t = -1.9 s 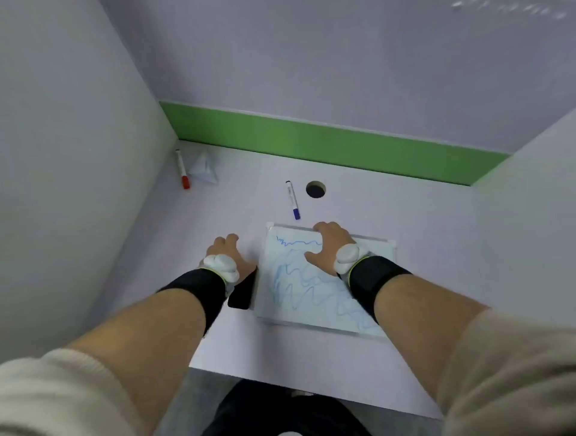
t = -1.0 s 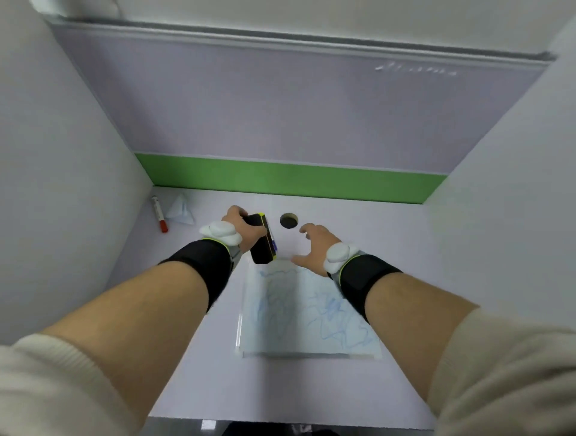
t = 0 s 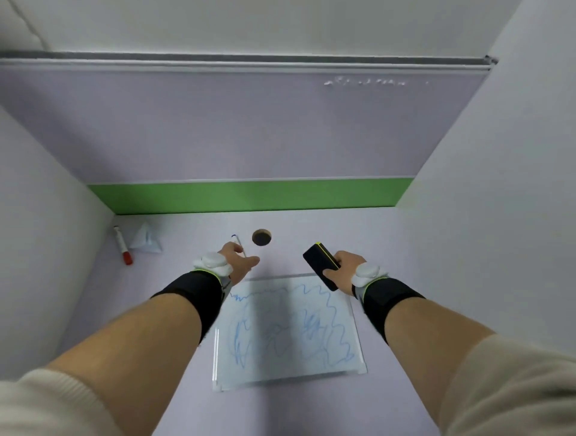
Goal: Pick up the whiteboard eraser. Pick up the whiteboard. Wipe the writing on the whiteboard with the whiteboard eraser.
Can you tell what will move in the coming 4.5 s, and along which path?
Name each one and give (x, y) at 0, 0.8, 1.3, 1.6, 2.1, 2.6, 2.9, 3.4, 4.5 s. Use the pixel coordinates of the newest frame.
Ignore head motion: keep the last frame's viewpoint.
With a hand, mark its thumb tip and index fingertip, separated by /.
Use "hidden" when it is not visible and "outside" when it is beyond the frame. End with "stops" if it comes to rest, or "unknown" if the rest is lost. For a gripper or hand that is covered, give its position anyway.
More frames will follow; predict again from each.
yellow and black whiteboard eraser: (323, 266) (332, 299) (348, 240) (376, 152) (334, 12) outside outside outside outside
small framed whiteboard: (286, 330) (286, 321) (284, 270) (281, 197) (321, 138) (325, 120) (307, 102) (302, 86) (279, 84)
left hand: (257, 255)/(240, 249) (234, 313)/(222, 314) (208, 252)/(220, 247) (182, 164)/(193, 179) (199, 70)/(209, 95) (203, 60)/(219, 81) (184, 38)/(202, 61) (166, 33)/(181, 51) (144, 39)/(156, 55)
right hand: (324, 268)/(333, 266) (332, 300)/(343, 305) (346, 239)/(355, 248) (371, 157)/(379, 170) (319, 59)/(338, 17) (258, 55)/outside (255, 47)/outside (234, 49)/outside (285, 23)/outside

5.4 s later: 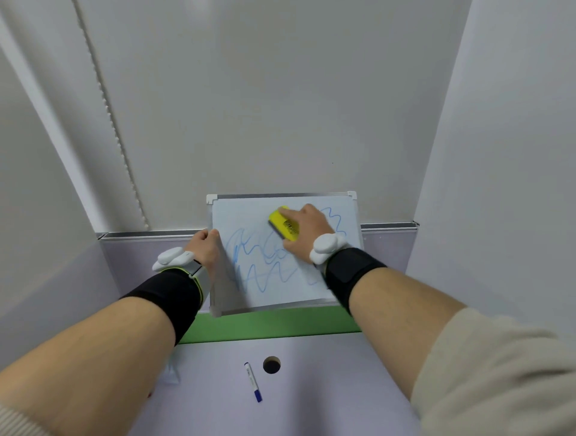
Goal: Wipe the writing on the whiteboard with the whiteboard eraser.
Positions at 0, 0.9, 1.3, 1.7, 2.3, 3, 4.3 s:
yellow and black whiteboard eraser: (285, 225) (286, 227) (318, 217) (344, 206) (344, 203) (334, 217) (264, 220)
small framed whiteboard: (286, 252) (290, 248) (288, 245) (288, 241) (284, 241) (280, 232) (301, 223)
left hand: (213, 233)/(212, 242) (217, 230)/(218, 236) (217, 229)/(219, 232) (213, 228)/(215, 232) (208, 226)/(210, 227) (207, 225)/(211, 229) (227, 213)/(232, 220)
right hand: (285, 241)/(281, 208) (283, 243)/(282, 210) (312, 229)/(317, 199) (339, 216)/(348, 187) (339, 215)/(346, 184) (328, 227)/(335, 197) (265, 235)/(260, 201)

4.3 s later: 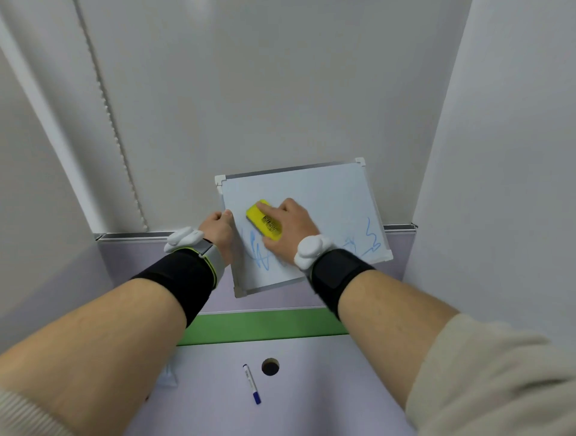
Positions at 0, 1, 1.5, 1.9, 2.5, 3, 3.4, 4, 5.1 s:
yellow and black whiteboard eraser: (265, 221) (286, 222) (280, 218) (288, 222) (253, 238) (254, 221) (284, 225) (252, 246) (288, 218)
small framed whiteboard: (301, 225) (293, 224) (299, 222) (287, 215) (285, 202) (290, 179) (272, 190) (278, 188) (271, 203)
left hand: (227, 214)/(232, 221) (223, 213)/(228, 217) (228, 213)/(235, 216) (219, 210)/(225, 214) (216, 198)/(223, 203) (216, 177)/(221, 186) (204, 187)/(208, 192) (207, 187)/(211, 193) (200, 197)/(206, 201)
right hand: (265, 236)/(261, 202) (286, 236)/(281, 202) (278, 231)/(276, 198) (288, 235)/(286, 201) (252, 254)/(248, 219) (250, 240)/(249, 203) (282, 239)/(280, 206) (255, 262)/(244, 229) (287, 233)/(286, 200)

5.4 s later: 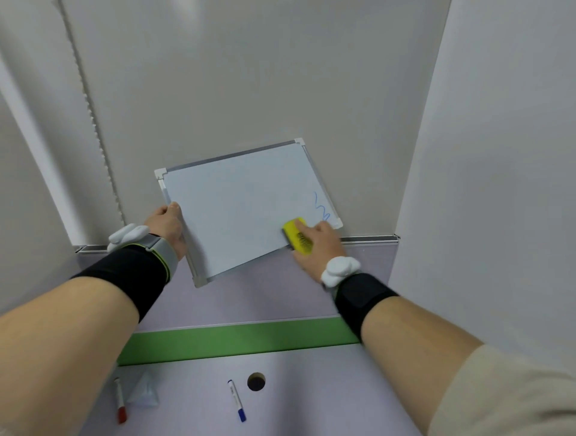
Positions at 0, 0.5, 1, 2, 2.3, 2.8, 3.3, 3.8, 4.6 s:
yellow and black whiteboard eraser: (298, 237) (301, 233) (292, 240) (303, 221) (308, 217) (310, 238) (331, 243) (301, 246) (256, 239)
small framed whiteboard: (247, 209) (238, 204) (240, 210) (250, 217) (251, 216) (242, 217) (237, 217) (239, 218) (280, 227)
left hand: (176, 205)/(185, 206) (166, 202)/(175, 202) (168, 203)/(173, 201) (175, 206)/(182, 209) (178, 204)/(185, 206) (166, 206)/(173, 210) (163, 210)/(170, 214) (167, 214)/(175, 215) (207, 217)/(215, 224)
right hand: (294, 252)/(294, 222) (300, 247)/(300, 216) (291, 255)/(289, 223) (300, 234)/(303, 203) (303, 229)/(308, 199) (304, 251)/(309, 219) (327, 251)/(333, 222) (300, 258)/(299, 228) (252, 254)/(252, 220)

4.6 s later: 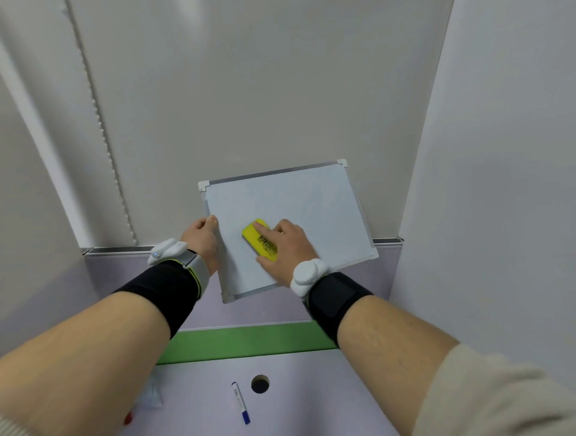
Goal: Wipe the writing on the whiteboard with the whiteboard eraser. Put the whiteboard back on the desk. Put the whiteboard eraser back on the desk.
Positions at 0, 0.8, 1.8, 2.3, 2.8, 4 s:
yellow and black whiteboard eraser: (261, 240) (331, 259) (308, 418) (303, 403) (297, 412) (272, 430)
small framed whiteboard: (285, 228) (284, 301) outside outside outside outside
left hand: (214, 219)/(221, 225) (213, 280)/(218, 285) outside outside outside outside/(261, 425)
right hand: (258, 255)/(257, 221) (326, 266)/(333, 241) (311, 429)/(308, 409) (303, 415)/(305, 383) (293, 422)/(302, 393) outside/(295, 406)

